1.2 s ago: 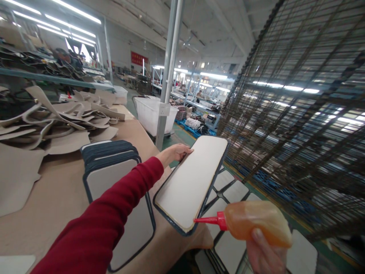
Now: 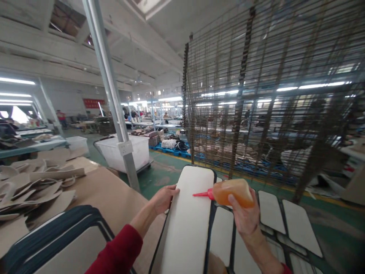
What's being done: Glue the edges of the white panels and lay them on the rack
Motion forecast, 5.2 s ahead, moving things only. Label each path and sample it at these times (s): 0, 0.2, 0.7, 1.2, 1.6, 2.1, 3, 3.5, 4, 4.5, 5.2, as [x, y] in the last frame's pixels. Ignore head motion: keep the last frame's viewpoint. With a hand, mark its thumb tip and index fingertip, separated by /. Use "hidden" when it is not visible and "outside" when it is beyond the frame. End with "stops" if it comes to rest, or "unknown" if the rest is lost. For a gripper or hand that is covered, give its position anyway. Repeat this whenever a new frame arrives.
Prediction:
glue squeeze bottle with red nozzle: [230, 193] [231, 193] [233, 217] [248, 223] [272, 228] [287, 198] [354, 237] [328, 239] [324, 240] [309, 239] [284, 239]
white panel with dark border: [187, 225] [189, 226] [190, 223] [199, 222] [218, 222] [241, 227] [213, 201] [213, 205] [210, 204] [206, 200] [200, 196]
left hand: [182, 190]/[185, 188] [184, 195]/[188, 191] [187, 197]/[189, 190] [194, 193]/[196, 188] [211, 193]/[212, 186] [233, 195]/[233, 188] [194, 188]/[192, 182] [192, 193]/[193, 187] [189, 193]/[190, 188] [186, 191]/[186, 185] [181, 190]/[180, 184]
right hand: [229, 195]/[241, 185] [230, 195]/[242, 184] [232, 218]/[246, 204] [248, 223]/[261, 208] [274, 222]/[283, 208] [289, 208]/[301, 198] [357, 229]/outside [329, 237]/[340, 231] [324, 239]/[333, 234] [311, 234]/[316, 233] [284, 231]/[289, 233]

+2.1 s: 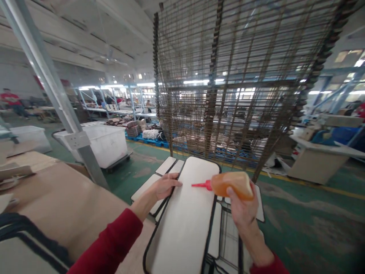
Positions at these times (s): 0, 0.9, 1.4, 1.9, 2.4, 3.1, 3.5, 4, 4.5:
glue squeeze bottle with red nozzle: [229, 185] [264, 214] [249, 217] [246, 219] [238, 219] [222, 220] [217, 221] [211, 227] [202, 227]
white panel with dark border: [185, 215] [171, 192] [171, 196] [168, 195] [165, 192] [159, 189] [157, 187] [155, 184] [154, 182]
left hand: [183, 186]/[187, 179] [154, 181]/[152, 176] [152, 186]/[153, 180] [148, 186]/[148, 182] [145, 185]/[146, 179] [140, 184]/[140, 178] [139, 183]/[137, 179] [136, 183]/[134, 180] [136, 181]/[131, 181]
right hand: [227, 194]/[240, 183] [266, 208]/[276, 200] [248, 217]/[258, 210] [245, 218]/[255, 213] [237, 215]/[245, 213] [222, 214]/[228, 214] [215, 216]/[222, 214] [210, 220]/[216, 219] [205, 219]/[206, 217]

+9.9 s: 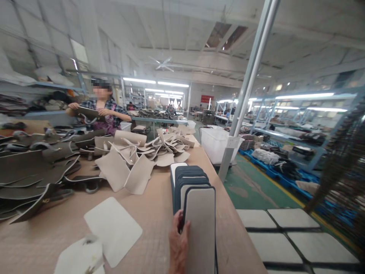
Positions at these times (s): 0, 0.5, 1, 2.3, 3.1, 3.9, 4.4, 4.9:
white panel with dark border: [200, 231] hidden hidden hidden hidden outside outside outside
right hand: [278, 212]/[273, 191] outside unknown

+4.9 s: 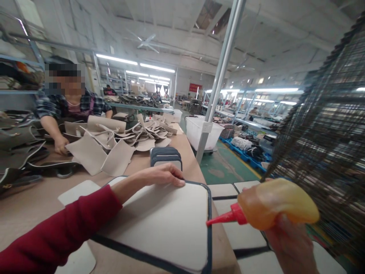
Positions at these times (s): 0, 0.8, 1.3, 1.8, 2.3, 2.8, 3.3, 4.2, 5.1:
glue squeeze bottle with red nozzle: [273, 205] [253, 197] [242, 193] [251, 203] [265, 203] [280, 203] [289, 213] [278, 216] [276, 223]
white panel with dark border: [155, 221] [133, 201] [129, 203] [139, 206] [167, 212] [183, 220] [187, 227] [182, 226] [180, 224]
left hand: [188, 187]/[181, 193] [168, 170]/[167, 175] [160, 168]/[159, 173] [159, 170]/[157, 174] [169, 175]/[165, 182] [179, 184]/[179, 191] [184, 189]/[184, 194] [185, 182]/[184, 187] [189, 173]/[189, 177]

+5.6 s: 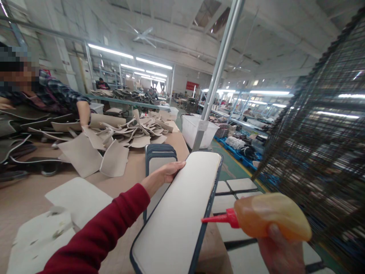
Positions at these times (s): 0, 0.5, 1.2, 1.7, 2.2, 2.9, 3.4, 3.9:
glue squeeze bottle with red nozzle: [267, 217] [275, 223] [284, 232] [289, 242] [297, 247] [324, 271] [312, 270] outside
white panel with dark border: [180, 213] [185, 210] [191, 209] [194, 202] [195, 194] [204, 185] [208, 184] [215, 189]
left hand: [189, 163]/[191, 166] [191, 160]/[196, 163] [197, 160]/[200, 162] [196, 158]/[200, 160] [194, 155]/[200, 157] [193, 154]/[195, 153] [191, 155]/[195, 155] [198, 153]/[201, 153]
right hand: [266, 217]/[272, 202] [276, 225]/[284, 209] [284, 233]/[287, 221] [291, 247]/[300, 227] [299, 252]/[301, 236] [307, 263]/[327, 263] [296, 263]/[340, 271] outside/[335, 262]

